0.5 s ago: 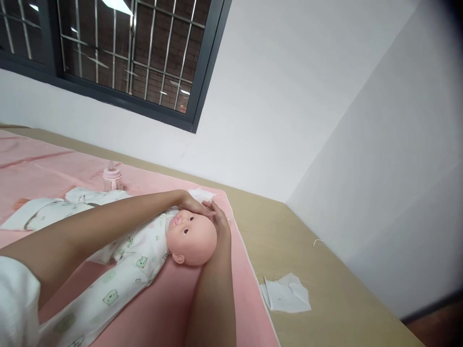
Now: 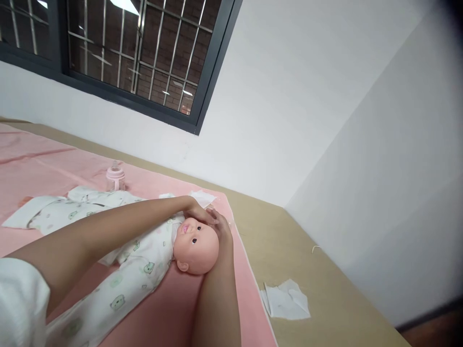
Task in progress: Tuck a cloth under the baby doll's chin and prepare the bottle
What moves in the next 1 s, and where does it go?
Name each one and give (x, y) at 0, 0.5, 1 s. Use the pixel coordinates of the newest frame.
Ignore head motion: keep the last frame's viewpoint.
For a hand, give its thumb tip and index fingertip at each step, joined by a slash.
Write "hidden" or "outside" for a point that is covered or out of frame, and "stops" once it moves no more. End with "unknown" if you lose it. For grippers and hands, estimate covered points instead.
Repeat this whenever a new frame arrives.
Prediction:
baby doll in white printed pajamas: (150, 247) (149, 235) (149, 235)
left hand: (220, 227)/(212, 236) (194, 170)/(195, 186) (169, 157)/(175, 176)
right hand: (212, 209)/(208, 209) (208, 206)/(206, 205) (214, 201)/(214, 199)

